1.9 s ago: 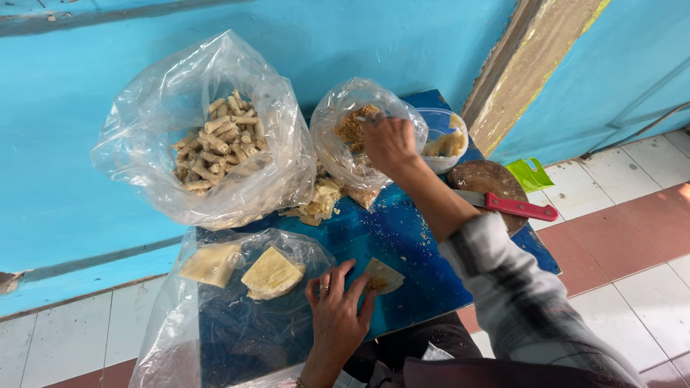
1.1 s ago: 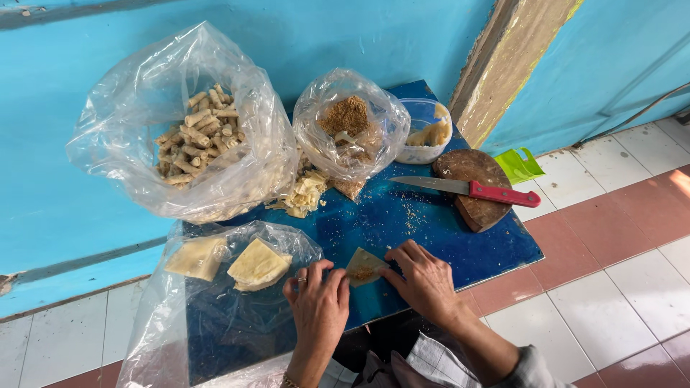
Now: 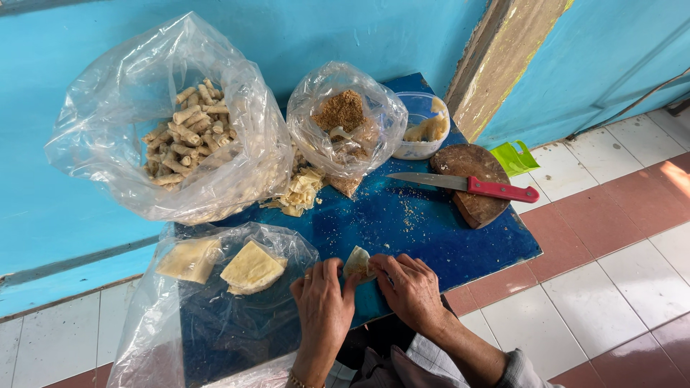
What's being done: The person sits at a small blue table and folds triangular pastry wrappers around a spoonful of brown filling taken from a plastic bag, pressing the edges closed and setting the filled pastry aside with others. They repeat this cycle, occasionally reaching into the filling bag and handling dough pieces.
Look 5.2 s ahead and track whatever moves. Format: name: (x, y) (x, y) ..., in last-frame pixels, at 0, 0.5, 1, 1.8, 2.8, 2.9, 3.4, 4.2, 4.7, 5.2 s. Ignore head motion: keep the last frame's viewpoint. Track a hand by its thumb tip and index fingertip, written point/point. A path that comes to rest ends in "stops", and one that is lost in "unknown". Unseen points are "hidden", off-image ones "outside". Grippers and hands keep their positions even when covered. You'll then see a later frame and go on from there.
thin pastry wrapper: (358, 266) (358, 263) (363, 256) (360, 257) (354, 255) (353, 254) (356, 252) (352, 250) (351, 246) (345, 253)
left hand: (354, 277)/(341, 267) (341, 274)/(339, 255) (361, 267)/(359, 246) (357, 278)/(359, 268) (352, 267)/(351, 259) (349, 262)/(349, 256) (352, 264)/(353, 256) (347, 258)/(351, 249) (345, 253)/(349, 244) (342, 247)/(339, 254)
right hand: (379, 272)/(373, 259) (372, 270)/(371, 260) (376, 275)/(367, 262) (370, 279)/(363, 263) (358, 261)/(362, 255) (358, 263)/(364, 253) (359, 257)/(362, 250) (356, 261)/(357, 250) (363, 254)/(357, 243) (352, 261)/(349, 245)

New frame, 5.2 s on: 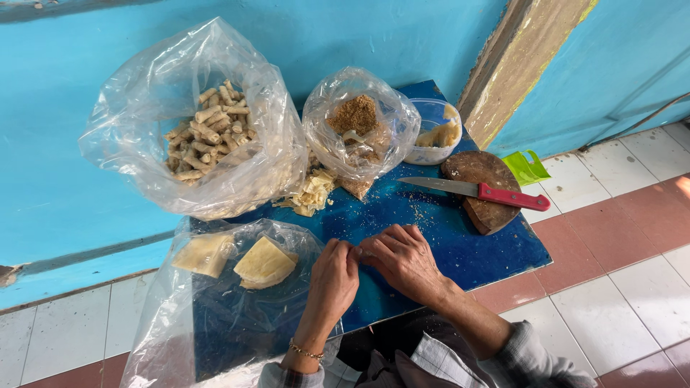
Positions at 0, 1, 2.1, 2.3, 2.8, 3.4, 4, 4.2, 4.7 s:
thin pastry wrapper: hidden (250, 275) (244, 278) (243, 279) (245, 279) (286, 242) (383, 282) stops
left hand: (355, 248)/(352, 255) (238, 293)/(234, 290) (241, 294)/(222, 283) (242, 292)/(217, 282) (239, 291)/(218, 281) (247, 293)/(230, 284) (364, 301)/(366, 287) (374, 305)/(374, 291) (371, 306)/(372, 288)
right hand: (365, 262)/(363, 247) (260, 293)/(250, 285) (246, 291)/(251, 277) (241, 293)/(246, 279) (235, 286)/(241, 276) (287, 237)/(281, 230) (391, 306)/(380, 295) (408, 284)/(397, 271) (424, 166)/(435, 149)

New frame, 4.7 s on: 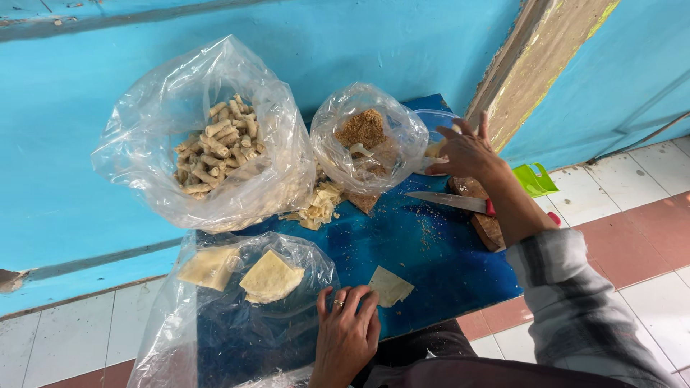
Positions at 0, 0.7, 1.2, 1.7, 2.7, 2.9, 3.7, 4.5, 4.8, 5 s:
right hand: (426, 176)/(437, 160) (438, 184)/(442, 167) (438, 186)/(450, 161) (404, 285)/(376, 273) (411, 275)/(383, 270) (409, 275)/(393, 272) (352, 148)/(367, 142) (353, 146)/(355, 148) (373, 143)/(368, 141) (385, 148)/(378, 146)

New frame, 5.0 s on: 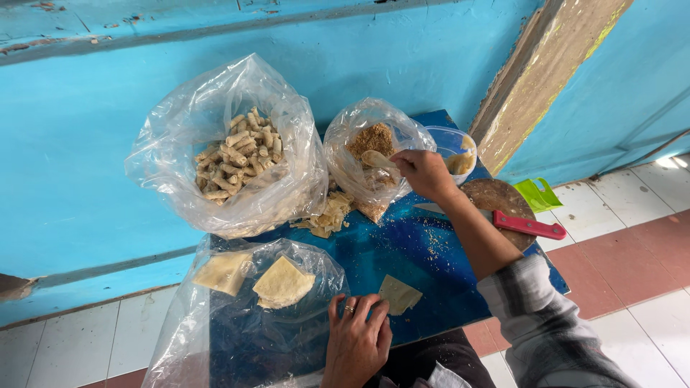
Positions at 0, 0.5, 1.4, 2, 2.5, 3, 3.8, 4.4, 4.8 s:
small clear plastic spoon: (375, 160) (372, 160) (407, 299) (412, 297) (385, 148) (361, 156) stops
left hand: (385, 322)/(385, 306) (385, 318)/(385, 304) (398, 315)/(390, 290) (397, 313)/(393, 298) (385, 310)/(380, 297) (381, 308)/(374, 306) (400, 303)/(395, 286) (393, 298)/(394, 291) (392, 289)/(387, 287)
right hand: (398, 162)/(391, 159) (388, 153)/(383, 155) (446, 304)/(432, 289) (454, 317)/(437, 297) (390, 152)/(379, 141) (419, 293)/(425, 280) (408, 310)/(410, 287) (403, 295)/(404, 289) (405, 298)/(404, 291)

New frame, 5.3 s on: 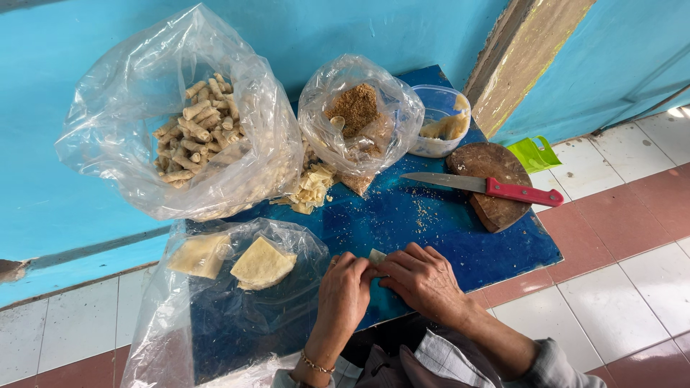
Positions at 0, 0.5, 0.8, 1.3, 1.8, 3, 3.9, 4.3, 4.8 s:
thin pastry wrapper: hidden hidden hidden hidden hidden (241, 271) (308, 227) (377, 262) (386, 260)
left hand: (372, 270)/(368, 268) (371, 269)/(370, 266) (373, 270)/(371, 260) (375, 269)/(372, 257) (368, 259)/(366, 247) (214, 321)/(211, 312) (249, 308)/(240, 291) (359, 289)/(359, 270) (374, 284)/(376, 268)
right hand: (386, 278)/(382, 270) (380, 269)/(383, 261) (380, 266)/(380, 263) (382, 263)/(382, 255) (388, 256)/(377, 245) (201, 212)/(164, 212) (306, 217)/(304, 214) (387, 299)/(374, 284) (461, 127)/(461, 129)

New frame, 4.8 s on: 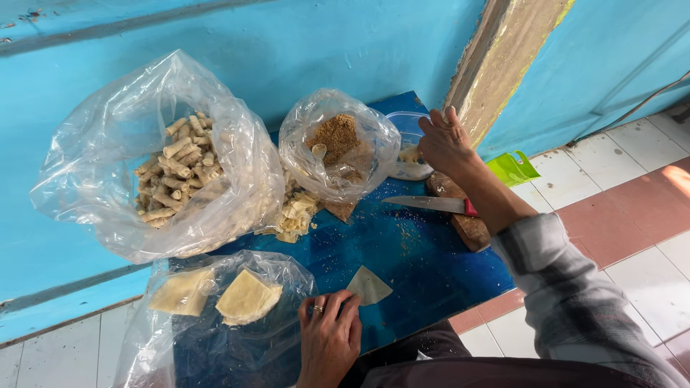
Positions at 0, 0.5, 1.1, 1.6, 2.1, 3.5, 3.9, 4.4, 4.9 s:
thin pastry wrapper: (369, 286) (369, 286) (365, 291) (362, 293) (360, 302) stops
left hand: (355, 314)/(356, 297) (354, 320)/(354, 304) (369, 332)/(366, 306) (362, 330)/(357, 305) (348, 305)/(339, 303) (339, 315)/(336, 298) (341, 317)/(339, 302) stops
right hand: (433, 154)/(433, 155) (430, 156)/(419, 157) (387, 281)/(359, 266) (392, 271)/(361, 270) (349, 152)/(340, 148) (321, 156)/(316, 157) (345, 156)/(339, 160) (350, 154)/(343, 153) (328, 156)/(320, 158)

